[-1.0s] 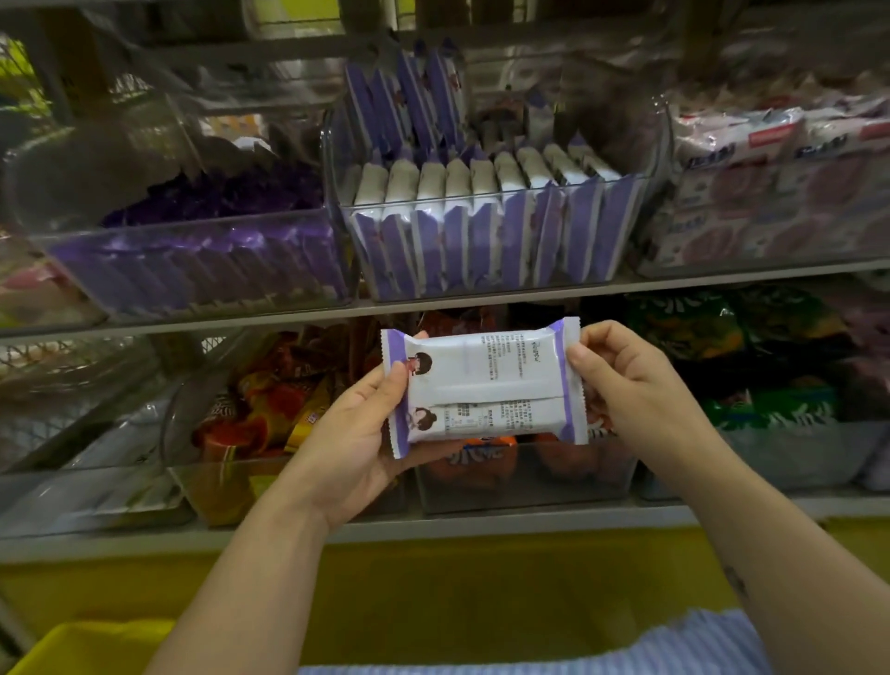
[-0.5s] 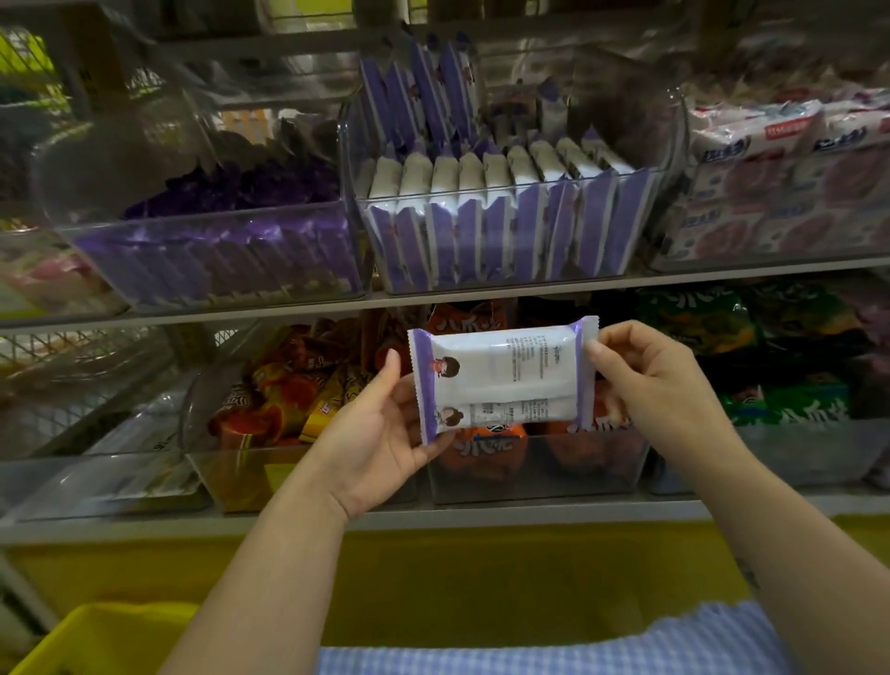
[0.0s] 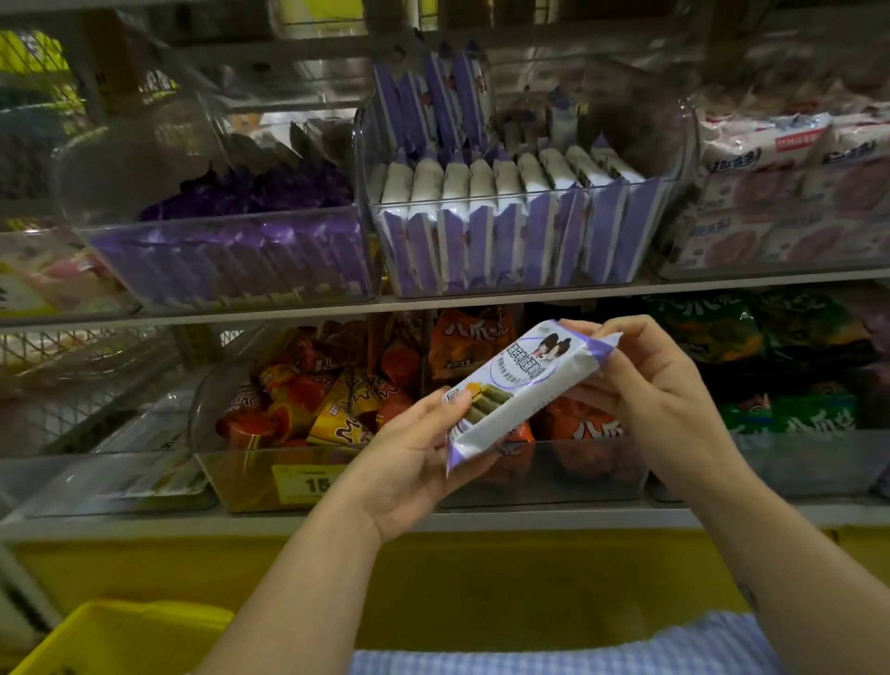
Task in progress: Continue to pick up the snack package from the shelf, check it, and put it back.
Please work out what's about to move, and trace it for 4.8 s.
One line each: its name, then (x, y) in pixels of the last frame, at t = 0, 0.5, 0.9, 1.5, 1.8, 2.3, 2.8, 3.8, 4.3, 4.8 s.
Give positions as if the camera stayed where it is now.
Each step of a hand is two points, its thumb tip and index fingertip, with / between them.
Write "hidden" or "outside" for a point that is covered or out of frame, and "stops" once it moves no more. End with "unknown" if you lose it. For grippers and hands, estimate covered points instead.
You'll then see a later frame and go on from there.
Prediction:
white and purple snack package: (528, 385) (511, 407) (527, 387) (516, 383) (548, 389) (511, 403) (521, 388) (511, 394) (504, 407) (540, 259)
left hand: (475, 402)/(485, 390) (465, 422)/(469, 379) (493, 413)/(497, 354) (463, 397)/(451, 356) (515, 423)/(514, 406) (539, 418)/(538, 364) (491, 385)/(486, 353) (480, 398)/(489, 370) (471, 358)/(475, 394) (534, 322)/(493, 191)
right hand: (596, 339)/(588, 349) (573, 371)/(555, 367) (586, 371)/(578, 373) (598, 350)/(563, 343) (583, 359)/(553, 340) (557, 375)/(541, 334) (543, 383)/(517, 356) (525, 395)/(512, 355) (518, 409)/(488, 371) (587, 246)/(601, 168)

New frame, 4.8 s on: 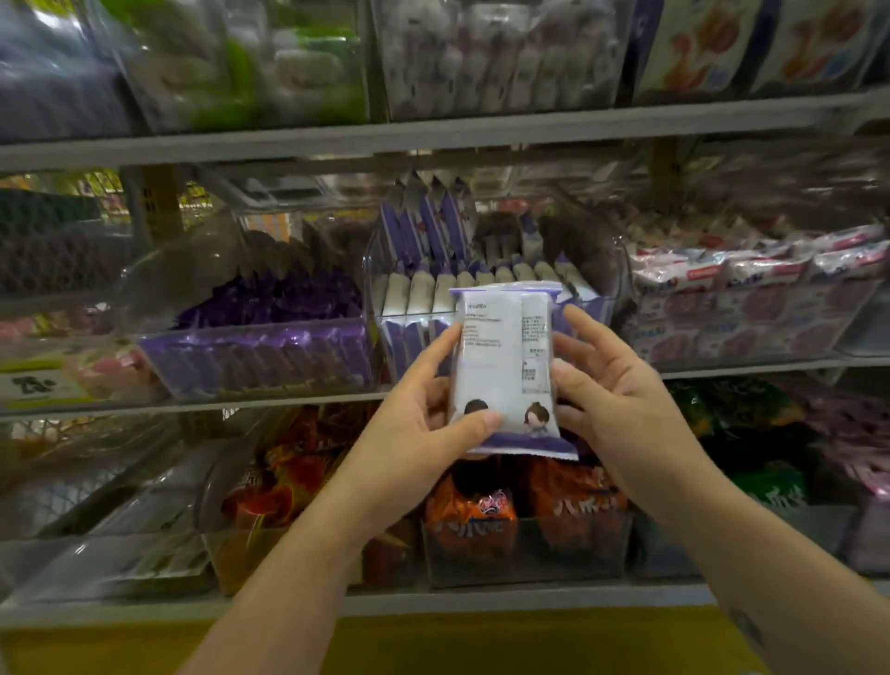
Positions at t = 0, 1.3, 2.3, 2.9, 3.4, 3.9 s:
white and purple snack package: (508, 369) (508, 226) (529, 232) (568, 226) (539, 236) hidden
left hand: (503, 420)/(470, 321) (506, 209)/(514, 193) (519, 207)/(525, 197) (535, 248)/(548, 247) (533, 251)/(528, 257) (536, 256)/(547, 247)
right hand: (543, 359)/(551, 300) (529, 214)/(503, 187) (545, 246)/(541, 189) (563, 226)/(545, 197) (542, 244)/(536, 209) (552, 254)/(562, 262)

